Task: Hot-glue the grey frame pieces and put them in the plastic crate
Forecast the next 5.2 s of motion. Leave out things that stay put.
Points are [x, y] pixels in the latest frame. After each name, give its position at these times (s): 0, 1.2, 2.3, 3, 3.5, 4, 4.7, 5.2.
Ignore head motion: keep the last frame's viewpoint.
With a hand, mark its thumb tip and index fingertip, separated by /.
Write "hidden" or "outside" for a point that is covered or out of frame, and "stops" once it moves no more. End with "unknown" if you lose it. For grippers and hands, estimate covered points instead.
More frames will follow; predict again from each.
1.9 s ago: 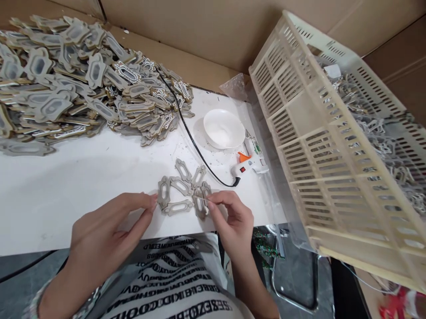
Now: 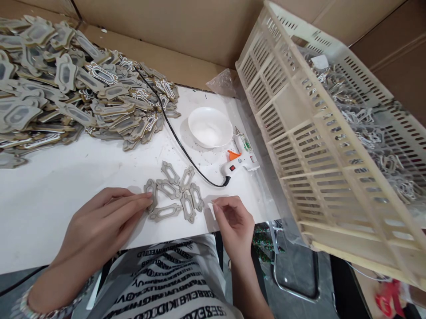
left hand: [140, 208]/[155, 202] [162, 233]/[165, 236] [164, 210]/[153, 226] [163, 223]/[165, 213] [154, 221]/[165, 220] [108, 177]/[105, 167] [102, 183]/[104, 187] [140, 227]/[153, 206]
right hand: [215, 205]/[213, 207] [183, 235]/[183, 243] [197, 217]/[189, 217] [196, 219]/[186, 215] [192, 220]/[190, 211] [200, 215]/[194, 209] [207, 211]/[198, 208] [198, 211]/[187, 214]

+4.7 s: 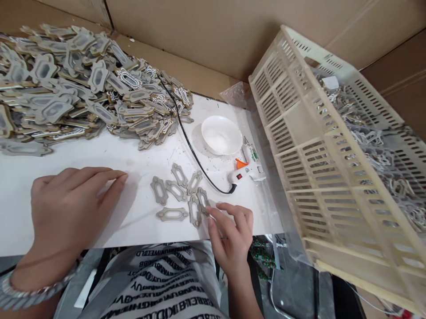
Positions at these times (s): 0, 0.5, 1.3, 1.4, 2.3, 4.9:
left hand: [118, 177]/[118, 181] [149, 224]/[164, 204] [123, 222]/[136, 198] unknown
right hand: [213, 215]/[205, 211] [206, 214]/[196, 215] [212, 206]/[204, 204] [211, 207]/[204, 204] [162, 225]/[157, 217] [184, 192]/[177, 194]

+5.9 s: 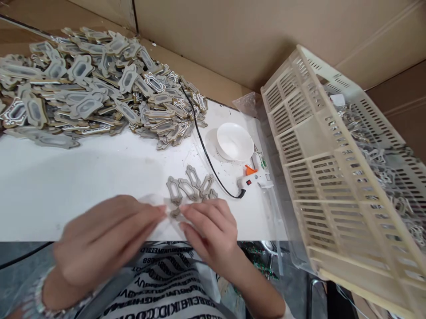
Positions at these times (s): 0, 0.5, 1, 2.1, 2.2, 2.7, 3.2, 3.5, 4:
left hand: [149, 213]/[162, 210] [155, 195]/[161, 185] [144, 180]/[149, 181] unknown
right hand: [189, 219]/[180, 211] [218, 196]/[207, 192] [219, 182]/[212, 187] [196, 196]/[191, 189] [178, 205]/[175, 195] [174, 208]/[168, 211] [206, 175]/[197, 180] [204, 175]/[196, 182] [202, 177]/[197, 185]

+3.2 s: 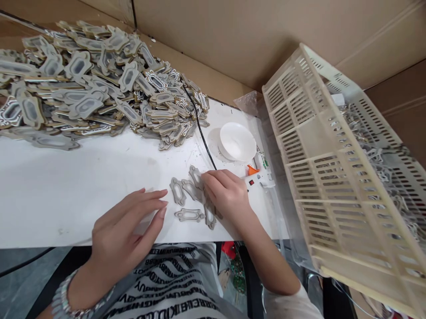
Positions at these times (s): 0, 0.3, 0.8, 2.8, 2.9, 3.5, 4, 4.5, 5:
right hand: [210, 176]/[201, 181] [207, 176]/[200, 183] [205, 177]/[200, 185] outside/[190, 291] [228, 295]/[214, 241] [264, 207]/[259, 201] [262, 209]/[257, 202] [274, 208]/[270, 202] [268, 221]/[263, 216]

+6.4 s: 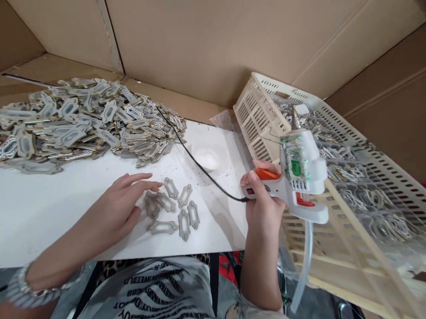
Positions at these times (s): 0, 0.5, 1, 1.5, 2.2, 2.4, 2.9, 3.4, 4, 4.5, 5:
white hot glue gun with orange trigger: [296, 177] [247, 161] [236, 163] [230, 166] [207, 186] [207, 185] [206, 185] [206, 185] [207, 183] [211, 181] [232, 165]
grey ornate frame piece: [151, 205] [153, 205] [188, 176] [190, 177] [160, 144] [159, 145] [159, 146] [159, 147] [159, 146] [160, 146] [187, 181]
left hand: [137, 201]/[159, 190] [144, 204]/[148, 199] [183, 180]/[184, 173] [194, 179]/[178, 194] [159, 146]/[151, 168] [159, 147]/[152, 169] [159, 147]/[152, 170] [159, 149]/[152, 172] [159, 149]/[155, 169] [160, 150]/[155, 170] [186, 179]/[178, 198]
right hand: [249, 170]/[252, 164] [219, 167]/[216, 162] [203, 169]/[205, 167] [200, 174]/[205, 173] [195, 183]/[192, 183] [194, 185]/[190, 183] [193, 186]/[189, 183] [194, 186]/[192, 184] [193, 184]/[193, 186] [193, 180]/[197, 186] [201, 174]/[204, 173]

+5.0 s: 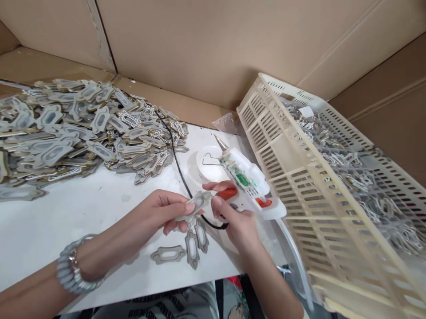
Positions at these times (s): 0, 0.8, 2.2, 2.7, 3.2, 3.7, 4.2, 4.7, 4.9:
white hot glue gun with orange trigger: [248, 183] hidden [219, 211] [219, 210] [220, 207] [219, 207] [217, 211] stops
grey ornate frame piece: [196, 204] [203, 218] [149, 165] [150, 167] [148, 170] [148, 170] [146, 170] [146, 169] [145, 167]
left hand: [197, 204]/[187, 224] [204, 222]/[197, 232] [156, 168]/[138, 158] [158, 172]/[139, 163] [160, 176]/[137, 170] [156, 175]/[132, 172] [152, 174]/[130, 173] [155, 174]/[131, 170] [153, 173]/[129, 168]

